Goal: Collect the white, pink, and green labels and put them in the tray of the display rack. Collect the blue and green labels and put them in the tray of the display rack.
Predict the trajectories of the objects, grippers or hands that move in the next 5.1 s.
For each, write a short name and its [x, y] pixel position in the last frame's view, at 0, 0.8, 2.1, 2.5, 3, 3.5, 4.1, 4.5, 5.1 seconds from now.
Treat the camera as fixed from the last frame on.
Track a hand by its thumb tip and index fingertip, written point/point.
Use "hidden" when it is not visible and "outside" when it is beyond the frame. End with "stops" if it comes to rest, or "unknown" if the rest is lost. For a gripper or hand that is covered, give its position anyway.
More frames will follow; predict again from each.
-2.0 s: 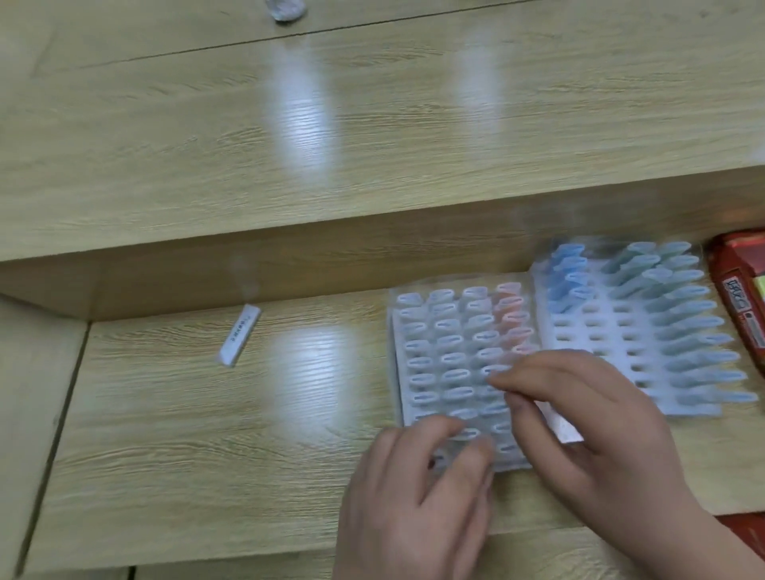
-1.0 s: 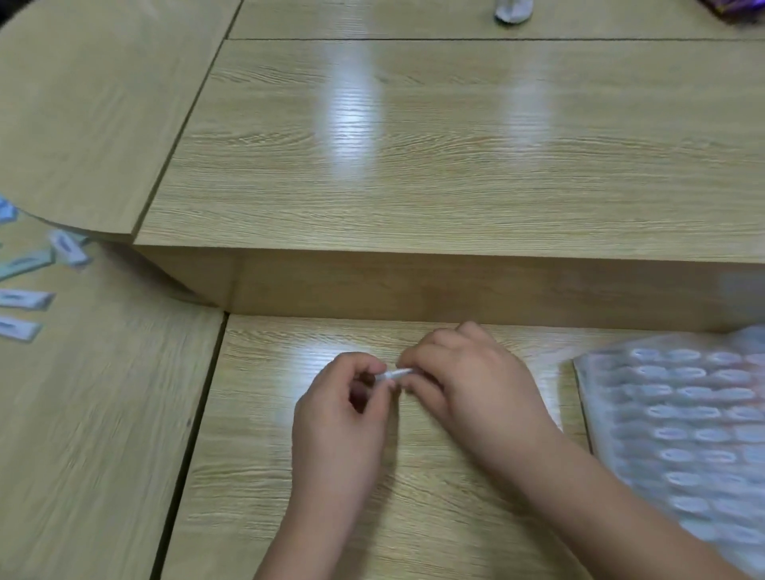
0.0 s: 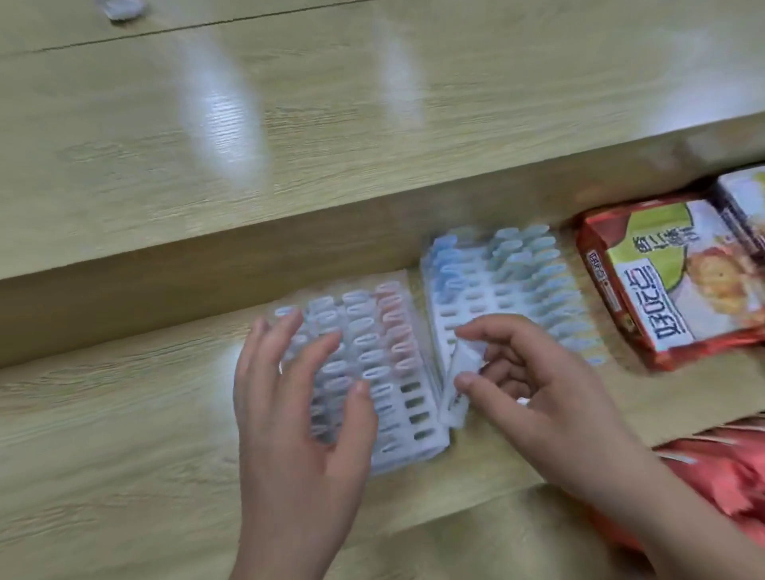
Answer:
left hand: [362, 386]/[351, 338] [390, 403]/[380, 347] outside unknown
right hand: [454, 382]/[454, 339] [430, 433]/[418, 417] outside unknown

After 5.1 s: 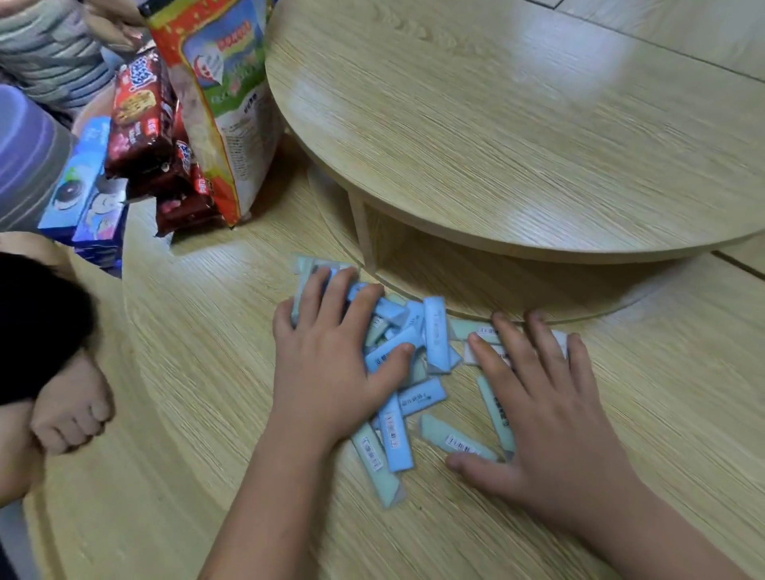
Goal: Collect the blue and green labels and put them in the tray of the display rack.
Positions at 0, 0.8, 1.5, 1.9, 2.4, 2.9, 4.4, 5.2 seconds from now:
pile of blue and green labels: [388, 347] [452, 396] [437, 402] [442, 414] [431, 372] [445, 348] [435, 384] [435, 378]
green label: [377, 464] [455, 573] outside hidden hidden hidden hidden hidden
left hand: [406, 340]/[379, 292] [435, 395]/[406, 342] [345, 340]/[352, 327] [448, 508]/[361, 399] outside unknown
right hand: [442, 452]/[473, 344] [477, 452]/[501, 354] [488, 425]/[510, 343] [500, 434]/[521, 348] [508, 464]/[521, 382] unknown

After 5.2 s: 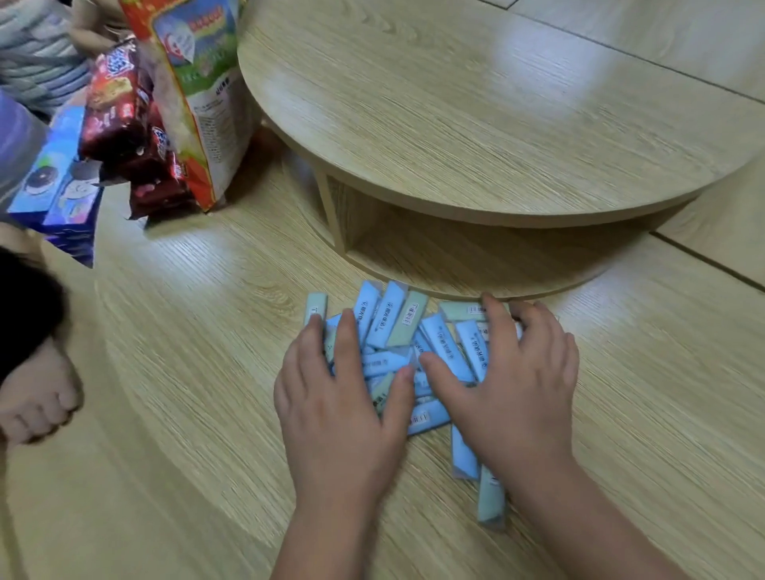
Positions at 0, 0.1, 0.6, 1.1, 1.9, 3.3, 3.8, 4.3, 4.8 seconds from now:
pile of blue and green labels: [406, 359] [405, 360] [410, 357] [401, 355] [450, 380] stops
bunch of blue and green labels: hidden hidden hidden [503, 330] [482, 361] [519, 369] [436, 370] [451, 388] [502, 398]
green label: hidden hidden hidden hidden hidden hidden [530, 392] [527, 392] [588, 399]
left hand: [403, 363]/[347, 318] [405, 368]/[328, 314] [396, 356]/[333, 321] [394, 344]/[324, 305] [491, 302]/[507, 283] [550, 324]/[565, 318] [454, 348]/[445, 313] [499, 349]/[486, 362] [572, 376]/[522, 355]
right hand: [426, 353]/[489, 302] [436, 350]/[493, 303] [460, 353]/[500, 307] [503, 345]/[512, 326] [500, 367]/[479, 348] [554, 354]/[511, 374] [558, 382]/[549, 320] [517, 413]/[533, 362] [560, 405]/[565, 361]

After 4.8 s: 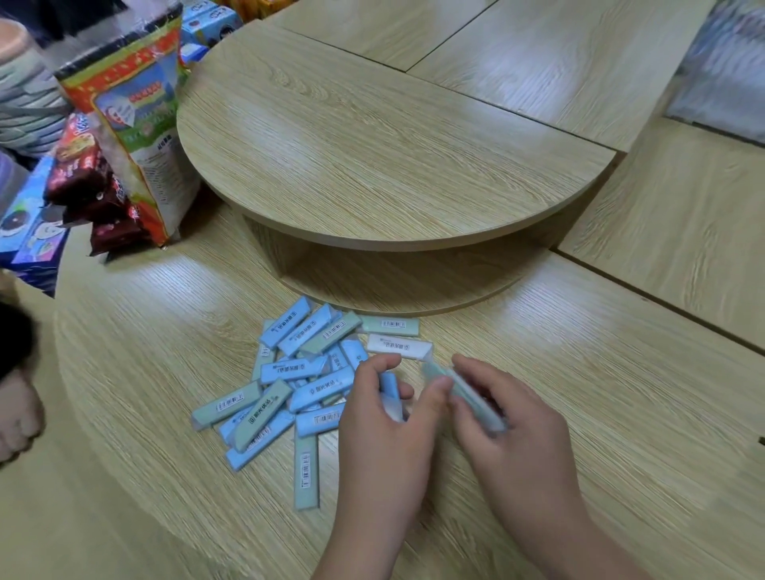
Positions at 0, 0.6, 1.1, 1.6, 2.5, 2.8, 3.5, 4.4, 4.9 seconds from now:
bunch of blue and green labels: [390, 397] [325, 407] [296, 400] [373, 386] [312, 377] [247, 397] [291, 395] [368, 374] [307, 372]
green label: [464, 395] [312, 392] [289, 393] [368, 379] [292, 359] [227, 381] [273, 381] [348, 370] [286, 365]
white label: [399, 347] [399, 347] [410, 352] [396, 372] [359, 423] [296, 459] [343, 456] [413, 458] [339, 448]
green label: [390, 325] [390, 325] [409, 346] [417, 354] [345, 390] [282, 411] [326, 407] hidden hidden
blue label: [382, 432] [382, 432] [382, 432] [382, 432] [382, 432] [369, 451] [394, 426] [382, 352] [336, 371]
left hand: [445, 375]/[410, 359] [343, 373]/[341, 370] [328, 374]/[319, 366] [416, 365]/[383, 327] [332, 332]/[327, 323] [266, 360]/[261, 352] [311, 358]/[299, 345] [404, 352]/[380, 320] [333, 342]/[320, 325]
right hand: [450, 403]/[447, 364] [422, 393]/[420, 334] [400, 358]/[405, 336] [432, 382]/[437, 371] [396, 458]/[367, 366] [374, 505]/[355, 419] [407, 430]/[407, 432] [392, 372]/[371, 313] [402, 421]/[386, 343]

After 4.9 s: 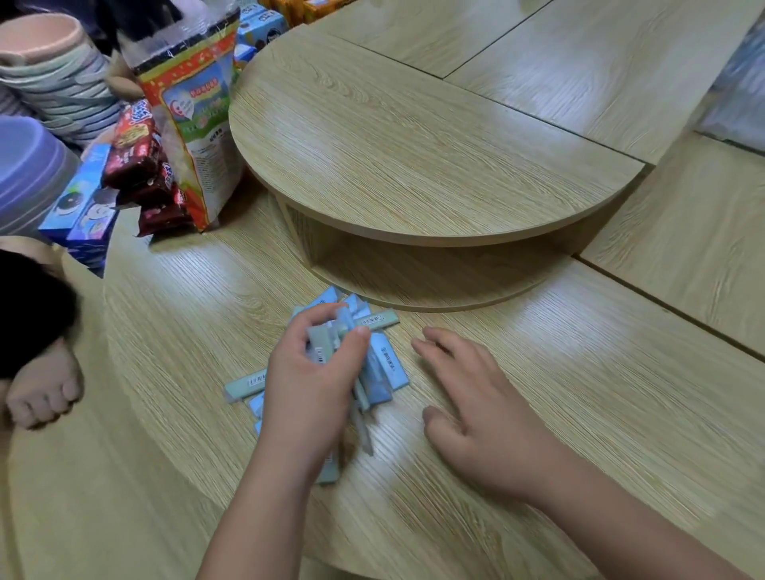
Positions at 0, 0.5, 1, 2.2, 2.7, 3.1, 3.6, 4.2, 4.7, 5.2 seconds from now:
pile of blue and green labels: [353, 353] [353, 353] [353, 353] [353, 353] [353, 353] [310, 360] [289, 347] [249, 337] stops
bunch of blue and green labels: [338, 353] [233, 345] [237, 350] [171, 384] [221, 356] [227, 360] [247, 363] [249, 361] [246, 359] [289, 328]
white label: [361, 428] [311, 469] hidden [276, 549] [334, 396] [330, 407] [338, 394] [346, 368] [353, 334] [346, 289]
blue label: [362, 356] [249, 332] [250, 337] [187, 372] [236, 341] hidden hidden hidden hidden hidden
bunch of blue and green labels: hidden hidden hidden hidden hidden [328, 368] [332, 367] [335, 351] [338, 323] [331, 276]
left hand: [364, 327]/[352, 311] [252, 308]/[245, 299] [250, 327]/[243, 298] [198, 360]/[197, 331] [258, 352]/[248, 319] [252, 367]/[245, 332] [274, 365]/[261, 331] [275, 361]/[257, 328] [273, 358]/[255, 327] [320, 338]/[311, 303]
right hand: [422, 406]/[411, 333] [322, 464]/[338, 390] outside [260, 578]/[254, 553] [303, 410]/[335, 367] [288, 442]/[312, 332] [299, 415]/[321, 332] [319, 372]/[337, 321] [343, 344]/[333, 297] [307, 307]/[315, 261]

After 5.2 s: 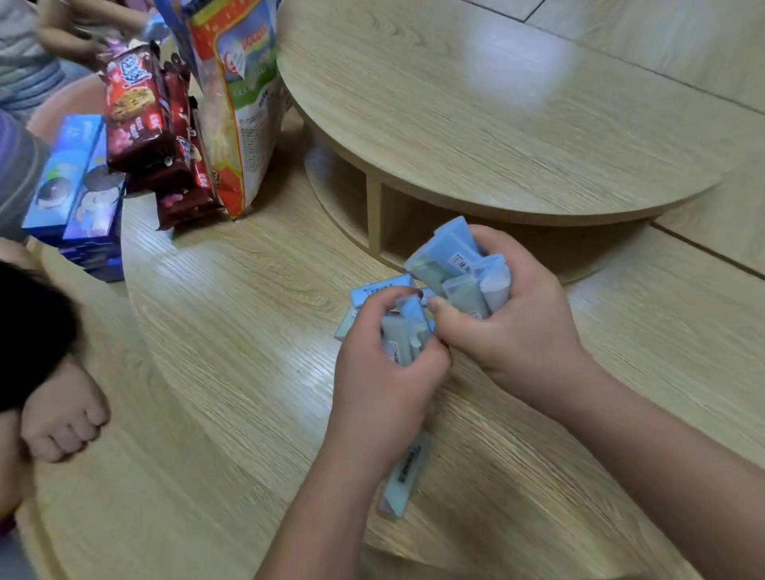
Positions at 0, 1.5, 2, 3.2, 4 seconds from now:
bunch of blue and green labels: [406, 331] [490, 367] [496, 354] [449, 359] [307, 361]
white label: [495, 285] [564, 336] hidden [610, 331] [456, 342]
bunch of blue and green labels: [460, 269] [540, 297] [541, 296] [595, 300] [442, 325]
left hand: [443, 340]/[431, 301] [538, 367]/[512, 317] [546, 345]/[520, 316] [483, 345]/[457, 315] [338, 351]/[318, 321]
right hand: [429, 307]/[439, 252] [516, 314]/[516, 282] [563, 322]/[506, 298] [573, 305]/[578, 297] [439, 338]/[448, 316]

